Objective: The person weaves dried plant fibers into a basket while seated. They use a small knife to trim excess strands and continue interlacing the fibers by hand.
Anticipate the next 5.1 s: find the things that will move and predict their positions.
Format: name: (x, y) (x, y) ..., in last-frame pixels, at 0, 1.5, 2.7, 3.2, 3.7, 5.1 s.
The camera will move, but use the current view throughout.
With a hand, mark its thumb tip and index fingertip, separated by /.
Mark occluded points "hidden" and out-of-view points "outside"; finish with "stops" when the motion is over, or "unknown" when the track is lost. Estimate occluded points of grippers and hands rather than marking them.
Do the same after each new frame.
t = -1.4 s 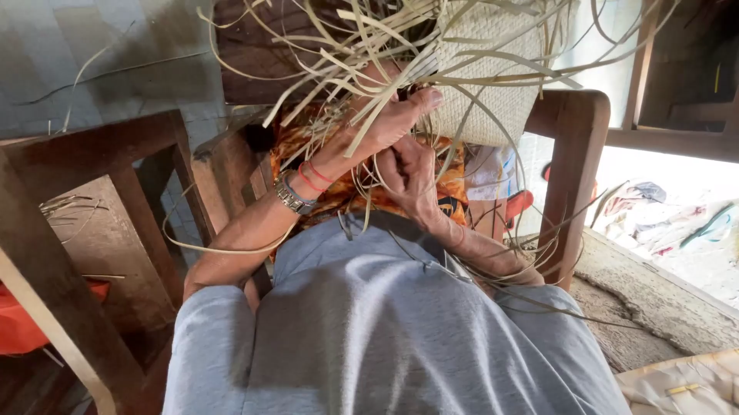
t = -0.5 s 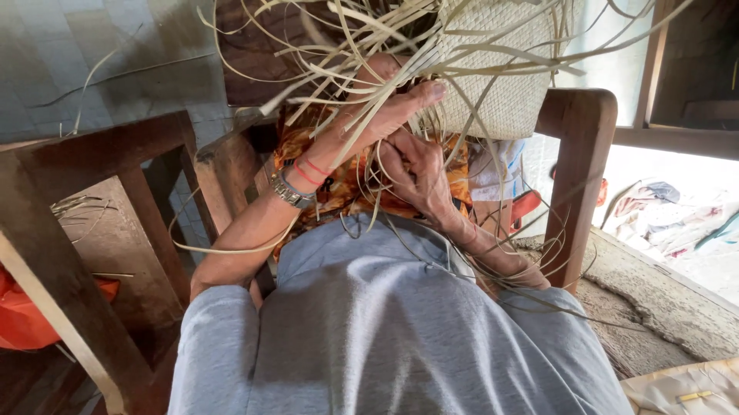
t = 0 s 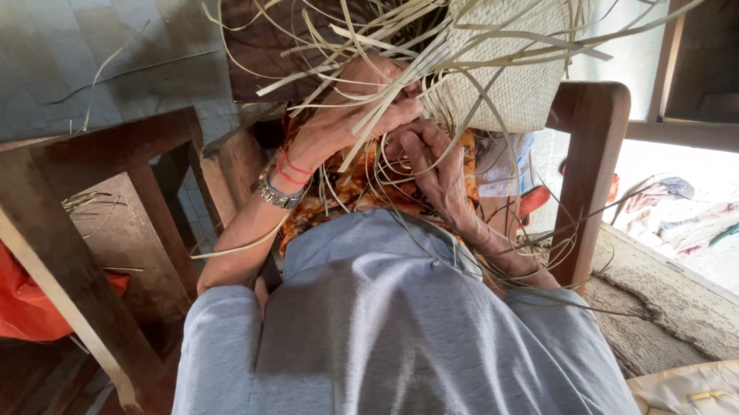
partly woven straw basket: (497, 62) (504, 64) (513, 61) (516, 62) (515, 63) (535, 53)
left hand: (426, 104)/(379, 112) (414, 95)/(401, 106) (416, 98)/(398, 108) (421, 98)/(413, 111) (422, 90)/(402, 106) (485, 77)/(474, 73)
right hand: (406, 136)/(392, 140) (420, 123)/(411, 113) (414, 120)/(409, 127) (413, 127)/(407, 125) (419, 126)/(414, 134) (434, 125)/(428, 137)

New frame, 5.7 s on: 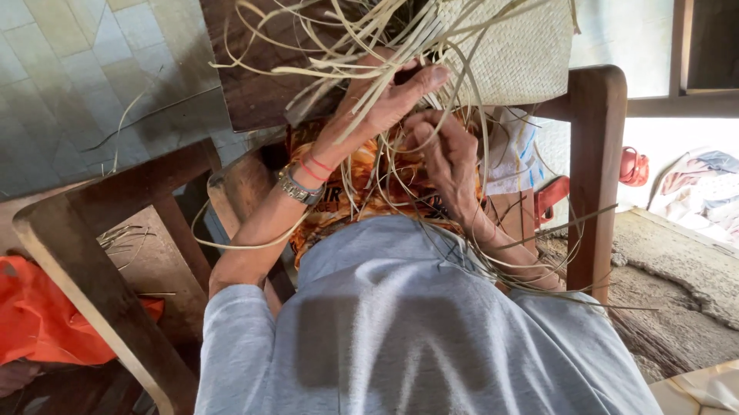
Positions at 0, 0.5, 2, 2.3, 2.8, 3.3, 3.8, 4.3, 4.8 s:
left hand: (442, 81)/(430, 73) (430, 88)/(409, 100) (444, 88)/(435, 86) (440, 92)/(448, 85) (415, 90)/(428, 77) (413, 103)/(413, 95) (402, 102)/(403, 87) (407, 100)/(397, 102) (434, 101)/(424, 85)
right hand: (418, 128)/(407, 128) (420, 120)/(416, 114) (416, 122)/(416, 135) (412, 136)/(411, 146) (400, 144)/(395, 158) (411, 134)/(407, 128) (419, 123)/(409, 126) (396, 139)/(391, 142) (407, 138)/(411, 153)

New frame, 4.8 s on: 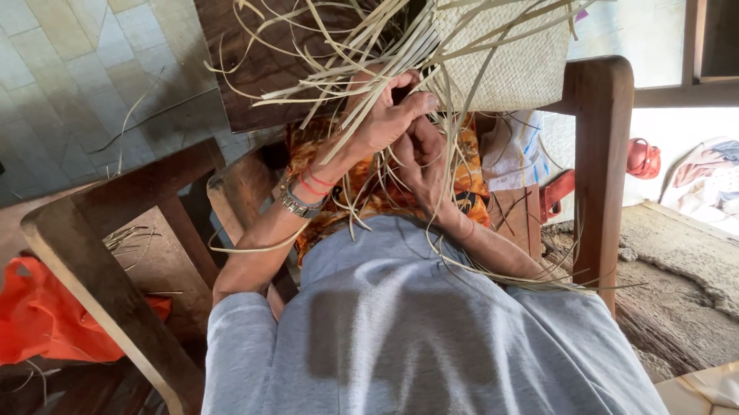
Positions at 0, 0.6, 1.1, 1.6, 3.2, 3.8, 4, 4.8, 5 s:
partly woven straw basket: (497, 53) (495, 56) (497, 61) (498, 64) (491, 60) (494, 70) (495, 71) (497, 75) (501, 70)
left hand: (433, 97)/(423, 80) (440, 101)/(420, 83) (402, 111)/(412, 83) (399, 108)/(405, 94) (429, 104)/(429, 94) (396, 113)/(399, 105) (403, 120)/(404, 89) (403, 111)/(402, 82) (428, 98)/(413, 108)
right hand: (404, 135)/(409, 151) (392, 150)/(386, 149) (421, 125)/(413, 124) (415, 128)/(409, 116) (410, 153)/(399, 146) (412, 135)/(404, 129) (413, 135)/(407, 124) (410, 131)/(405, 132) (410, 130)/(407, 133)

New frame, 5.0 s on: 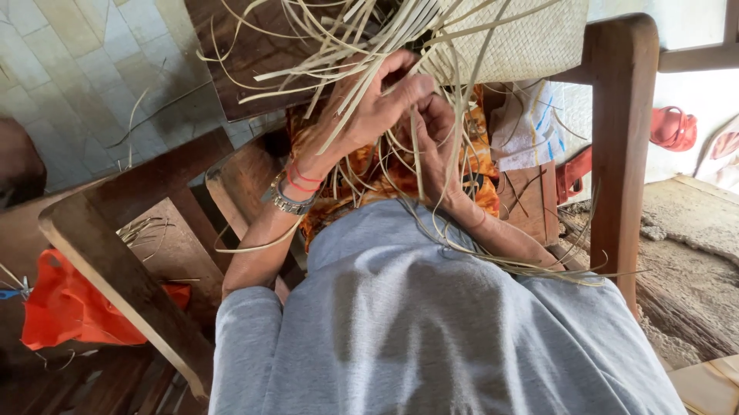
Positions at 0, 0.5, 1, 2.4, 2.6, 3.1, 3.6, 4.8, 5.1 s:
partly woven straw basket: (508, 39) (510, 37) (505, 39) outside outside outside outside (417, 2) (425, 1)
left hand: (428, 76)/(414, 87) (441, 80)/(446, 79) (440, 82)/(436, 91) (393, 0)/(402, 3) outside/(393, 13) (346, 55)/(359, 66) (355, 58)/(361, 48) (370, 79)/(377, 75) (367, 81)/(381, 75)
right hand: (411, 111)/(408, 114) (410, 126)/(411, 129) (403, 139)/(403, 144) (456, 10)/outside outside (418, 66)/(434, 40) (372, 56)/(381, 28) (358, 64)/(370, 56) (382, 78)/(389, 75)

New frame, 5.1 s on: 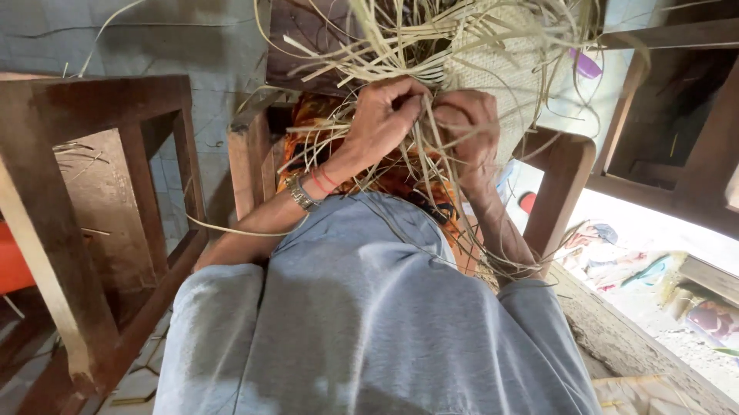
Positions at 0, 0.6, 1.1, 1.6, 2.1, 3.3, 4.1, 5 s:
partly woven straw basket: (490, 67) (492, 60) (486, 62) (490, 57) (493, 60) (488, 73) (491, 60) (496, 52)
left hand: (418, 102)/(432, 103) (421, 104)/(428, 98) (418, 96)/(433, 92) (427, 110)/(438, 97) (433, 90)/(440, 94) (438, 87)/(431, 100) (441, 90)/(430, 81) (423, 96)/(431, 92)
right hand: (429, 106)/(437, 106) (441, 94)/(446, 95) (433, 108)/(442, 102) (449, 94)/(460, 90) (464, 148)/(449, 122) (713, 177)/(728, 185) (463, 88)/(449, 84) (446, 97)/(445, 78)

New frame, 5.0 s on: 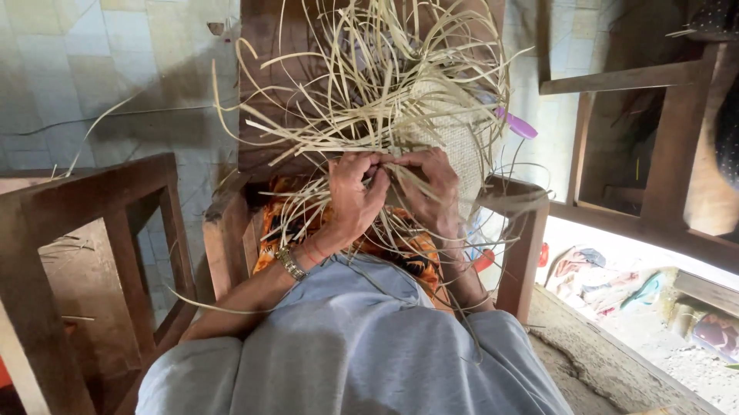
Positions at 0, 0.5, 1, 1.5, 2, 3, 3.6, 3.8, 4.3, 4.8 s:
partly woven straw basket: (436, 133) (438, 130) (437, 130) (439, 134) (439, 134) (443, 139) (444, 148) stops
small purple-handled knife: (517, 124) (517, 124) (517, 124) (517, 124) (517, 124) (517, 124) (517, 124) (504, 116) (521, 135) hidden
left hand: (381, 170)/(387, 167) (381, 168)/(385, 160) (379, 172)/(385, 169) (381, 169)/(383, 164) (384, 159)/(388, 178) (404, 178)/(414, 182) (398, 175)/(416, 158) stops
right hand: (397, 175)/(394, 159) (391, 178)/(395, 179) (428, 204)/(428, 202) (406, 205)/(405, 202) (434, 202)/(425, 197) (427, 179)/(422, 175) (569, 113)/(563, 104) (525, 110)/(517, 98) (510, 101)/(512, 92) (514, 99)/(517, 94)

